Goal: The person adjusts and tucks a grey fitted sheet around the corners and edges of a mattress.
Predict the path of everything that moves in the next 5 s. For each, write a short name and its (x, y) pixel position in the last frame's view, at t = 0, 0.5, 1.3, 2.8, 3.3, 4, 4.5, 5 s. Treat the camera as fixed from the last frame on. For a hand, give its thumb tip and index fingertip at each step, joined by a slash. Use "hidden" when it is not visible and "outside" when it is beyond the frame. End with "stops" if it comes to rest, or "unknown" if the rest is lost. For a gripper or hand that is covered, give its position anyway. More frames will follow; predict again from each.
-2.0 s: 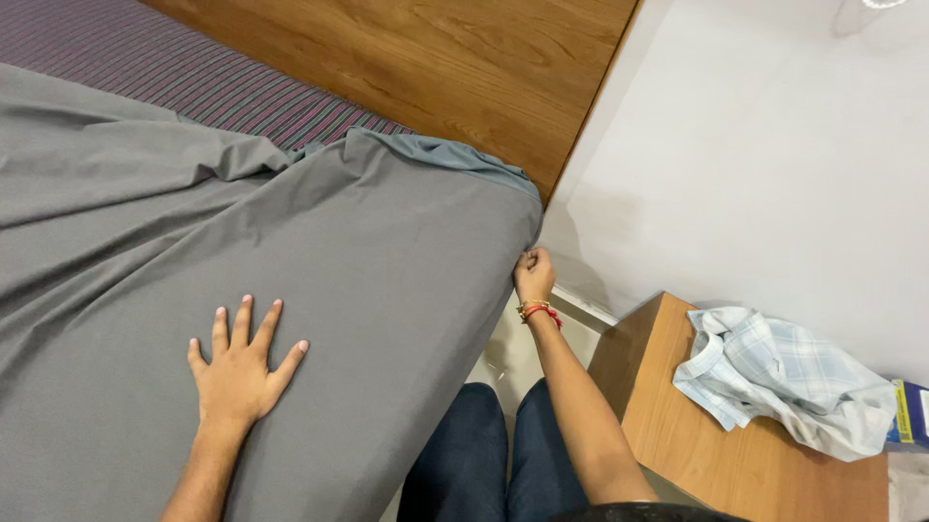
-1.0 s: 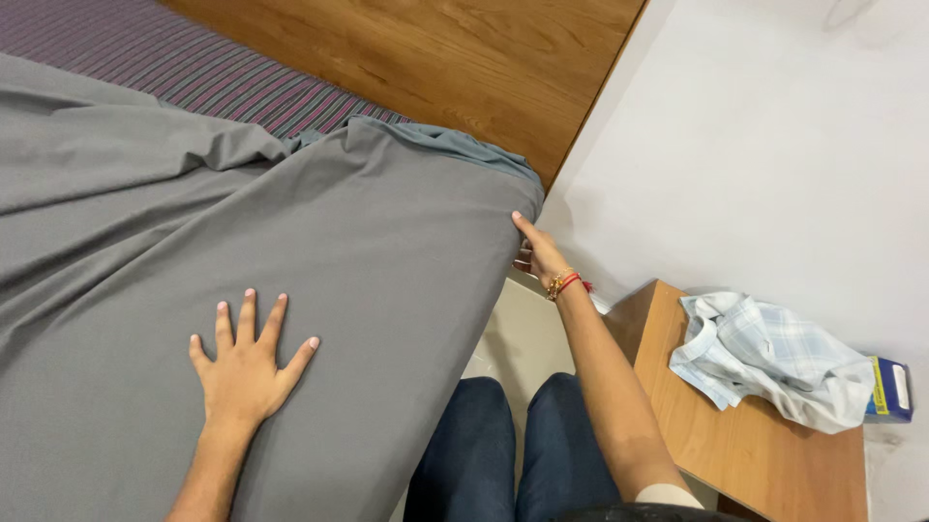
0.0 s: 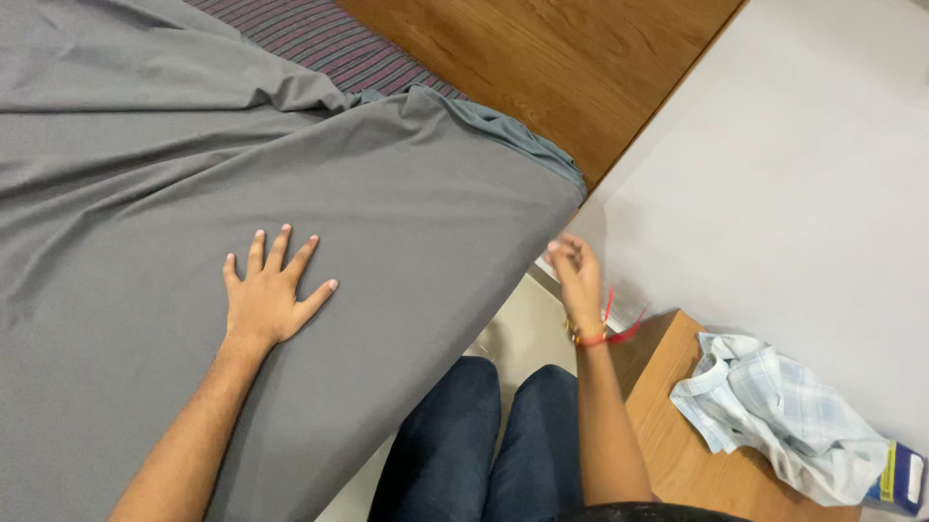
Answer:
grey fitted sheet: (218, 225) (207, 221) (205, 216) (156, 321) (154, 342) (193, 311) (205, 248) (31, 391)
left hand: (332, 287)/(311, 240) (334, 288)/(312, 240) (333, 289)/(311, 241) (374, 432)/(395, 383) (359, 457)/(368, 418) (403, 451)/(367, 381) (385, 384)/(371, 316) (339, 398)/(305, 352)
right hand: (553, 245)/(560, 234) (493, 308)/(484, 314) (525, 275)/(483, 277) (487, 381)/(425, 371) (447, 429)/(391, 424) (431, 398)/(434, 344) (550, 213)/(548, 193) (370, 343)/(355, 281)

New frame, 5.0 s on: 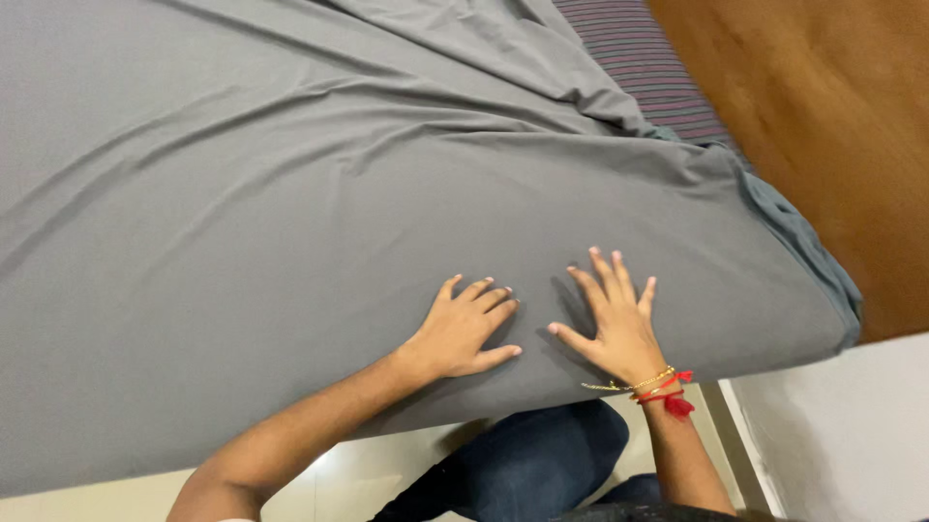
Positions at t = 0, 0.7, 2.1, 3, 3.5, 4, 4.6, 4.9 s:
grey fitted sheet: (356, 210) (221, 127) stops
left hand: (513, 351)/(507, 299) (307, 290)/(292, 238) unknown
right hand: (557, 327)/(576, 271) (535, 255)/(544, 204) outside outside outside outside outside outside

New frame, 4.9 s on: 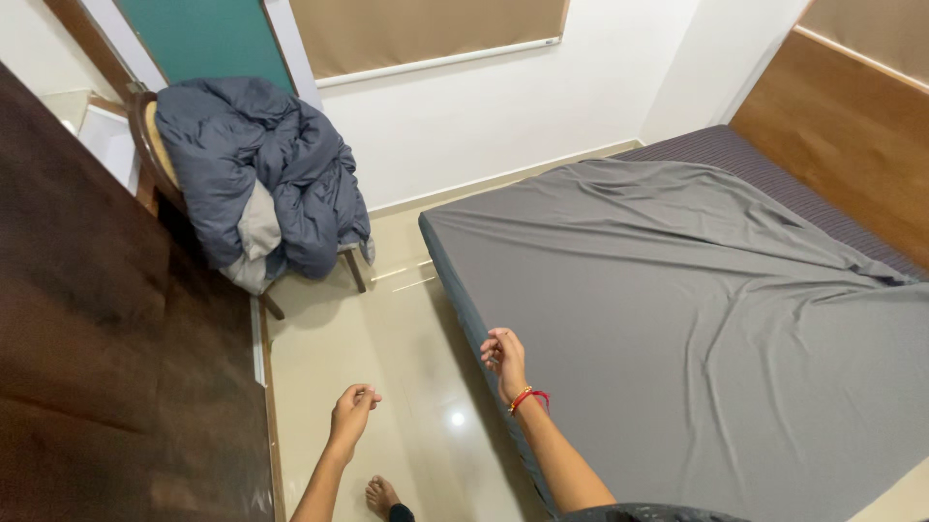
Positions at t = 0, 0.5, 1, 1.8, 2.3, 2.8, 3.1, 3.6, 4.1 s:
grey fitted sheet: (690, 326) (690, 326) (690, 326) (690, 326) (690, 326) (690, 326) (690, 326) (671, 184) (687, 195)
left hand: (370, 386)/(372, 386) (365, 259)/(369, 262) (385, 196)/(391, 192) (412, 109)/(418, 108) (460, 87)/(464, 88) (530, 69)/(532, 74) (567, 83)/(568, 89) (624, 123)/(625, 131) (649, 165)/(641, 180)
right hand: (500, 331)/(492, 335) (466, 270)/(470, 268) (482, 230)/(481, 220) (485, 164)/(485, 158) (505, 134)/(506, 134) (546, 103)/(551, 113) (575, 97)/(584, 112) (629, 143)/(646, 155) (634, 154)/(643, 160)

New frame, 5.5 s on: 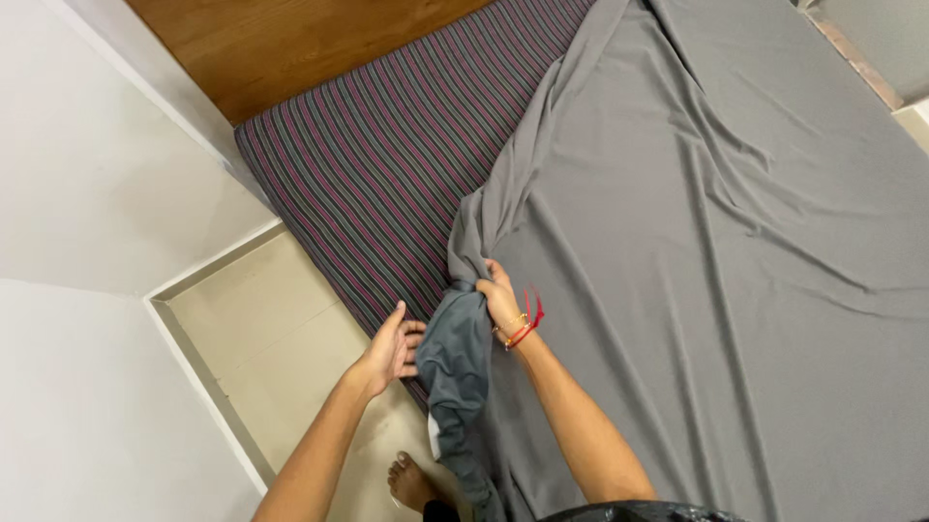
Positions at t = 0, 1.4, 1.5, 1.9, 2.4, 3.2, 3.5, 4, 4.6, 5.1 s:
grey fitted sheet: (704, 268) (648, 137) (644, 139) (620, 116) (514, 70) (492, 99) (495, 117) (496, 102) (519, 87) (540, 108)
left hand: (410, 303)/(430, 320) (403, 195)/(392, 180) (408, 169)/(402, 161) (382, 144)/(384, 152) (253, 119)/(243, 121) (246, 165)/(248, 174) (260, 180)/(262, 184) (241, 178)/(239, 171) (273, 112)/(266, 104) (297, 89)/(294, 89)
right hand: (477, 280)/(476, 256) (450, 177)/(453, 184) (444, 181)/(445, 188) (412, 150)/(420, 152) (329, 108)/(330, 69) (287, 125)/(284, 104) (259, 112)/(275, 108) (258, 129)/(283, 127) (319, 78)/(321, 67) (406, 43)/(405, 36)

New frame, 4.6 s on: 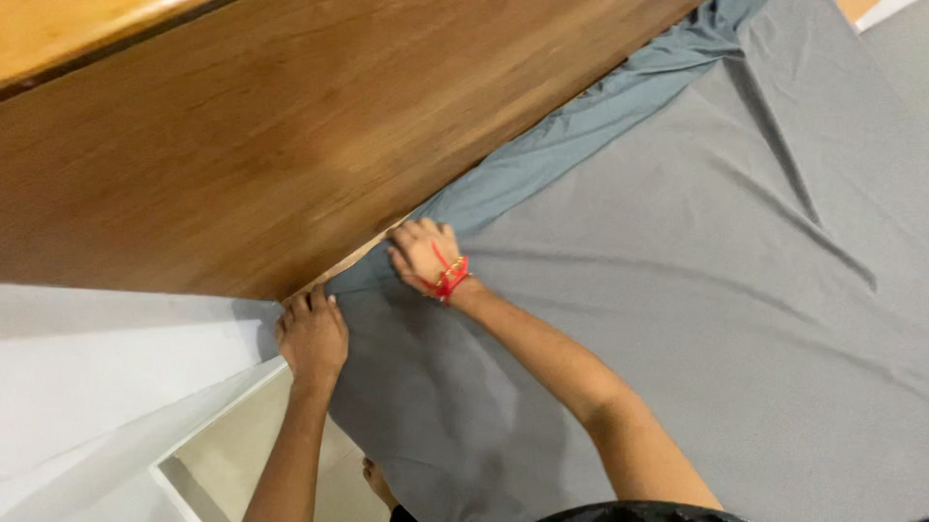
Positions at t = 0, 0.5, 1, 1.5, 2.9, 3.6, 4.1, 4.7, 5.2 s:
grey fitted sheet: (675, 290) (687, 300) (693, 287) (697, 288) (704, 294) (659, 273) (664, 280) (678, 278) (679, 273)
left hand: (332, 301)/(318, 284) (363, 269)/(357, 266) (364, 264)/(346, 262) (369, 264)/(345, 264) (332, 270)/(316, 280) (326, 273)/(308, 284) (323, 279)/(312, 291) (393, 256)/(342, 276) (381, 257)/(350, 256)
right hand: (392, 253)/(391, 234) (486, 177)/(484, 168) (502, 185)/(523, 172) (473, 179)/(482, 155) (464, 302)/(485, 248) (394, 237)/(407, 219) (373, 241)/(391, 234) (405, 233)/(401, 224) (456, 183)/(461, 175)

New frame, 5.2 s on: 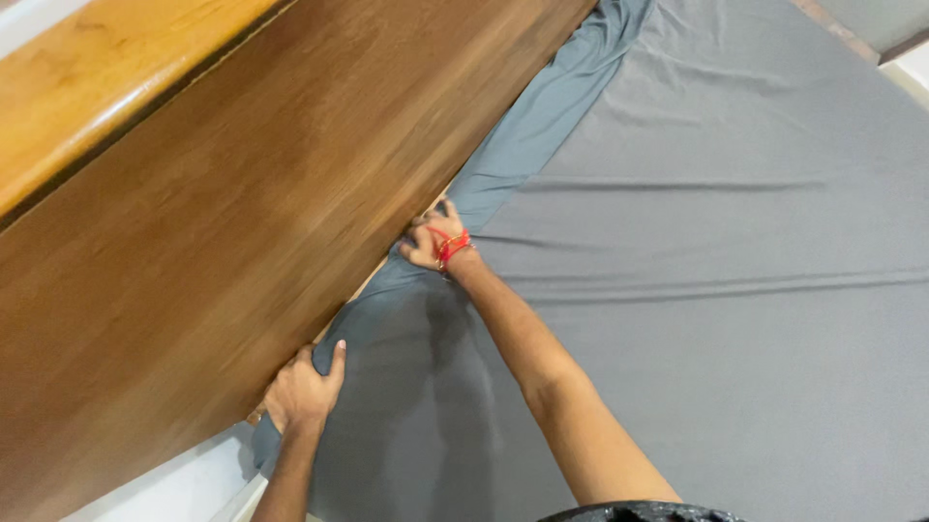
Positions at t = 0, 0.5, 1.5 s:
grey fitted sheet: (646, 290) (646, 296) (701, 342)
left hand: (340, 345)/(312, 348) (325, 349)/(312, 344) (349, 379)/(324, 356)
right hand: (403, 246)/(409, 233) (380, 276)/(379, 273) (366, 397)/(364, 356)

